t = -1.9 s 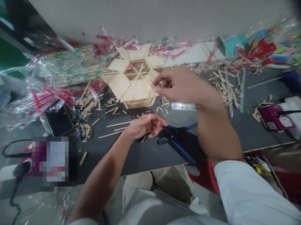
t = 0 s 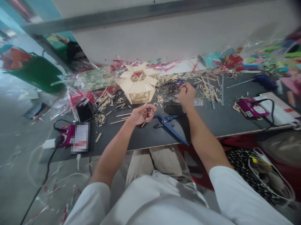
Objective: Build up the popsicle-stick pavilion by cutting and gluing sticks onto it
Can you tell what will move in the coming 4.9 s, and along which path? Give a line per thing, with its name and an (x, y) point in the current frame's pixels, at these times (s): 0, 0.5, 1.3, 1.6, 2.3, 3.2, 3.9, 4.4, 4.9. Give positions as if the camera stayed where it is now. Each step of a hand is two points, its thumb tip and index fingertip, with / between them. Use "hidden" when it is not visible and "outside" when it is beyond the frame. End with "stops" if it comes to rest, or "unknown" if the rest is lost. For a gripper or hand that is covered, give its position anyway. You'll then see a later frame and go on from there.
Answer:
long wooden stick: (124, 115) (124, 115) (124, 115) (124, 115) (124, 115) (136, 113) (140, 104) (141, 98) (140, 97)
left hand: (149, 101)/(154, 110) (146, 100)/(148, 106) (149, 96)/(147, 101) (143, 100)/(144, 102) (134, 100)/(139, 102) (126, 114)/(128, 115) (139, 115)/(140, 110) (144, 99)/(146, 102) (144, 97)/(143, 101)
right hand: (182, 89)/(180, 90) (176, 86)/(174, 84) (173, 87)/(169, 85) (175, 86)/(170, 86) (179, 84)/(175, 85) (173, 86)/(171, 87) (175, 88)/(173, 90) (161, 73)/(157, 75) (144, 77)/(142, 79)

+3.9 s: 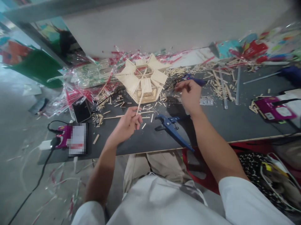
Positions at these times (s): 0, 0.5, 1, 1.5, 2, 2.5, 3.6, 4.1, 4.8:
long wooden stick: (139, 105) (143, 99) (141, 100) (138, 97) (140, 98) (140, 94) stops
left hand: (138, 116)/(139, 111) (143, 99)/(146, 102) (143, 96)/(142, 100) (141, 98)/(142, 99) (142, 97)/(143, 99) (142, 96)/(146, 98) (142, 96)/(143, 94) (145, 96)/(143, 93) (143, 97)/(142, 94)
right hand: (181, 85)/(178, 87) (164, 67)/(159, 69) (144, 72)/(141, 74) (146, 70)/(144, 73) (139, 74)/(140, 77) (139, 80)/(143, 82) stops

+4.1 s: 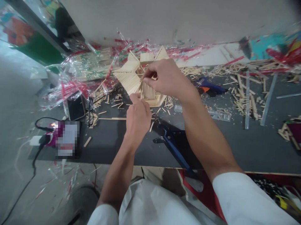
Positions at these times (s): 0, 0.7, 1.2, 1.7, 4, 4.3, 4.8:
long wooden stick: (142, 92) (142, 92) (142, 93) (142, 92) (155, 121) stops
left hand: (146, 101)/(144, 98) (144, 103)/(144, 98) (143, 103)/(141, 94) (142, 102)/(140, 94) (151, 127)/(154, 104) (154, 130)/(160, 106) (154, 129)/(150, 99)
right hand: (141, 81)/(145, 86) (141, 81)/(144, 85) (140, 81)/(144, 85) (145, 81)/(145, 86) (172, 142)/(166, 136) (170, 142)/(168, 143) (169, 144)/(165, 136)

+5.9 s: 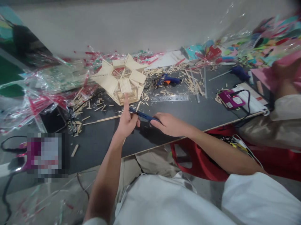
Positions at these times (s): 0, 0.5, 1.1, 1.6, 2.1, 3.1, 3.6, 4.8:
blue cutting pliers: (146, 117) (152, 127) (156, 140) (154, 142) (156, 144) (156, 131) (166, 114) (157, 121)
long wooden stick: (137, 109) (144, 121) (146, 135) (144, 137) (145, 138) (136, 141) hidden hidden
left hand: (137, 115)/(123, 96) (141, 127)/(137, 120) (144, 144)/(145, 148) (142, 148)/(142, 154) (143, 149)/(144, 155) (138, 143)/(136, 147) (146, 134)/(144, 132) (118, 118)/(118, 117)
right hand: (150, 121)/(153, 124) (155, 129)/(164, 140) (159, 143)/(170, 151) (158, 145)/(171, 152) (159, 146)/(172, 153) (160, 134)/(170, 139) (168, 120)/(174, 115) (152, 124)/(153, 114)

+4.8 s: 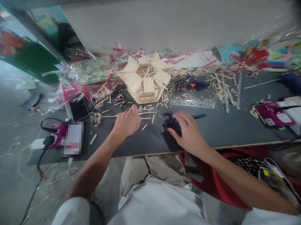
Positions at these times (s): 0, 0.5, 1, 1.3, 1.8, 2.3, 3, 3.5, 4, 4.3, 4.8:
blue hot glue gun: (195, 83) (195, 83) (195, 83) (195, 83) (193, 82) (183, 73) (162, 54) (155, 64) (156, 62) (156, 61) (157, 58)
short wooden stick piece: hidden (149, 111) (148, 115) (148, 115) (141, 106) (139, 104) stops
left hand: (135, 115)/(135, 114) (144, 115)/(145, 116) (148, 119)/(151, 106) (151, 122)/(151, 108) (145, 113)/(142, 102) (141, 111)/(139, 100) stops
right hand: (170, 127)/(171, 116) (147, 112)/(150, 111) (144, 111)/(151, 114) (143, 112)/(149, 114) (192, 81)/(204, 78) unknown

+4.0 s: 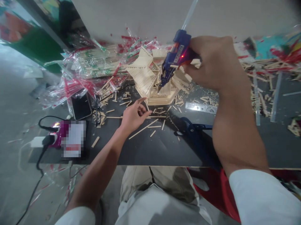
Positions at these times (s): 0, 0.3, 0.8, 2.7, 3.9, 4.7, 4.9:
blue hot glue gun: (177, 55) (178, 53) (180, 49) hidden (219, 93) stops
short wooden stick piece: (146, 106) (146, 106) (146, 106) (144, 103) (144, 113) (158, 85) (158, 84)
left hand: (149, 112)/(147, 99) (149, 112)/(147, 99) (149, 111)/(146, 99) (150, 105)/(147, 102) (145, 114)/(146, 117) (148, 109)/(145, 114) (149, 109)/(145, 114)
right hand: (187, 67)/(186, 63) (186, 64)/(183, 60) (187, 62)/(183, 57) unknown

